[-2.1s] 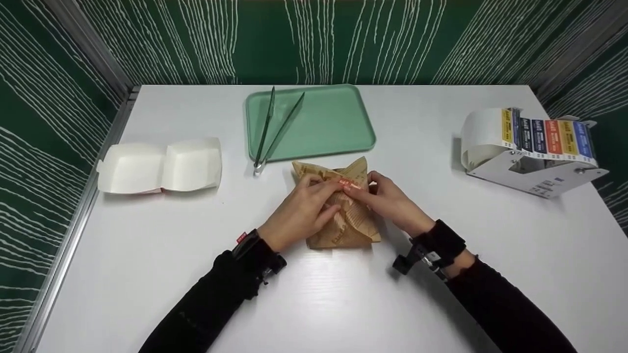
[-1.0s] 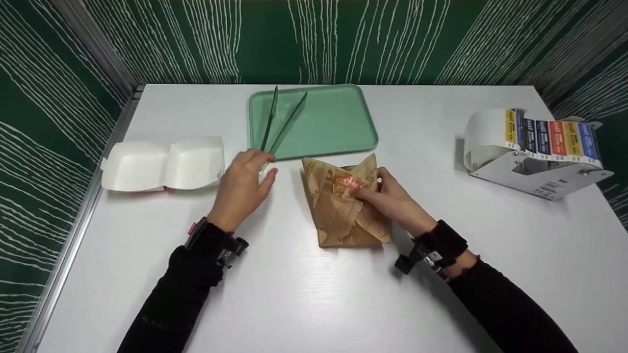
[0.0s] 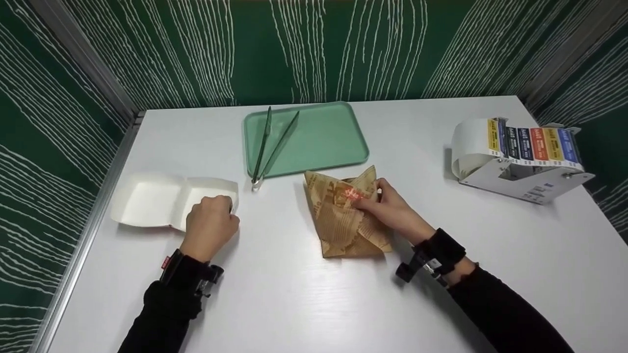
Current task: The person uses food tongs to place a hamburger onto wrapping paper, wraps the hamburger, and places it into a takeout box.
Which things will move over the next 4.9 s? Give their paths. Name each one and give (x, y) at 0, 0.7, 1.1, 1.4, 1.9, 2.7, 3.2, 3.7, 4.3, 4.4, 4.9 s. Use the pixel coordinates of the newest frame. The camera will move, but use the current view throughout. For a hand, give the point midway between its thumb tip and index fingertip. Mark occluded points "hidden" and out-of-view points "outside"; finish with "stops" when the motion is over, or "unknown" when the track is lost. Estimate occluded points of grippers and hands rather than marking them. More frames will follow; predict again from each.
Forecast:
hamburger wrapped in brown paper: (348, 216) (359, 211) (367, 210) (377, 207) (394, 201) (413, 193) (400, 185) (371, 183) (346, 194) stops
white and red clamshell takeout box: (177, 203) (230, 225) (251, 225) (274, 218) (321, 200) (343, 192) (346, 187) (347, 182) stops
left hand: (240, 218) (285, 263) (303, 274) (315, 275) (329, 260) (340, 247) (348, 243) (349, 193) (344, 180) stops
right hand: (372, 196) (384, 190) (393, 190) (404, 188) (423, 185) (444, 175) (432, 170) (403, 171) (375, 185) (374, 185) (368, 192)

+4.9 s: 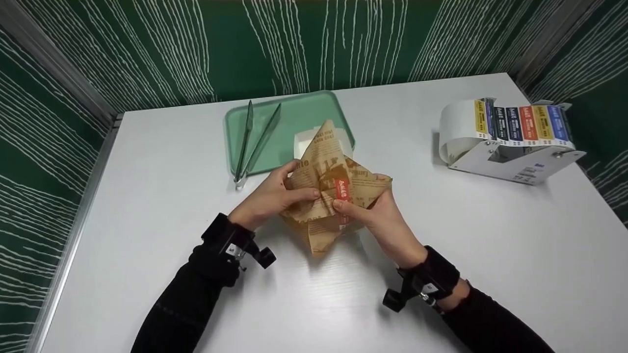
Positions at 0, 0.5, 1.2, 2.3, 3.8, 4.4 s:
hamburger wrapped in brown paper: (331, 190) (319, 193) (324, 206) (325, 208) (329, 209) (330, 210)
left hand: (330, 176) (318, 173) (330, 190) (338, 193) (349, 209) (352, 210)
right hand: (352, 185) (369, 191) (373, 216) (366, 208) stops

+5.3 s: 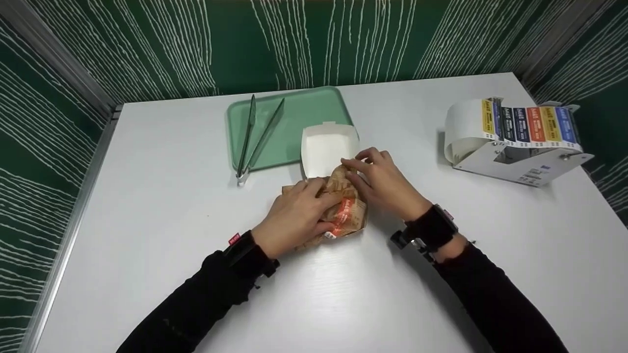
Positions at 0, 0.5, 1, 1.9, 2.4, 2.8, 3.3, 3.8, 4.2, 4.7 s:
left hand: (353, 211) (352, 212) (354, 212) (355, 214) (356, 212) (350, 208) (312, 229) (320, 224) (324, 216) (320, 214)
right hand: (358, 166) (359, 175) (361, 184) (358, 185) (357, 192) (355, 193) (357, 194) stops

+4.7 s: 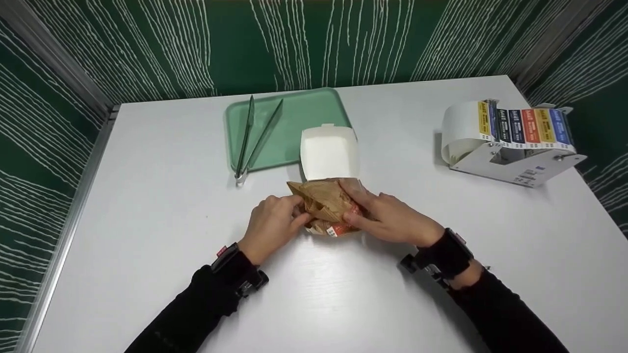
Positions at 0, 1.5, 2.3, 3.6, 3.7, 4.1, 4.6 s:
left hand: (319, 214) (331, 228) (311, 195) (324, 197) (323, 197) (324, 196) (328, 201)

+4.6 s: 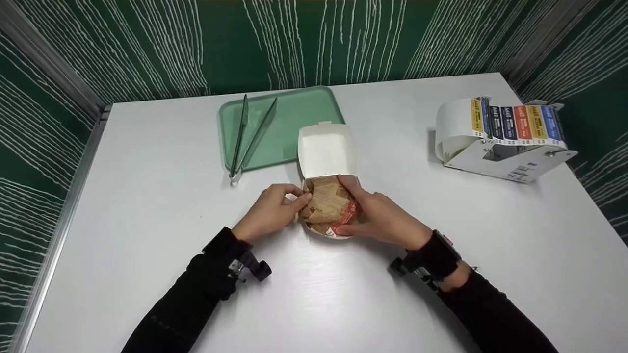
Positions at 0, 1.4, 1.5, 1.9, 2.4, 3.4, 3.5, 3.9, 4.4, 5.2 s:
hamburger wrapped in brown paper: (329, 205) (324, 202) stops
white and red clamshell takeout box: (329, 177) (323, 174) (323, 174) (317, 169) (316, 170) (319, 171) (318, 171) (318, 170) (318, 172) (321, 182)
left hand: (323, 200) (317, 206) (315, 206) (308, 199) (305, 195) (295, 144) (296, 144) (299, 141) (302, 141) (309, 159)
right hand: (350, 203) (342, 201) (340, 201) (334, 194) (344, 187) (362, 203) stops

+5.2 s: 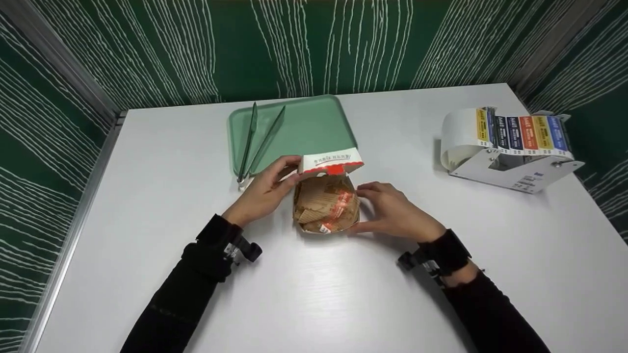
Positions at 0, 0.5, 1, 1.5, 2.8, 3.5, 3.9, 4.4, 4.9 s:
left hand: (315, 166) (318, 189) (323, 209) (330, 212) (335, 206) (333, 204) stops
right hand: (364, 212) (362, 212) (363, 212) (351, 201) (345, 206) stops

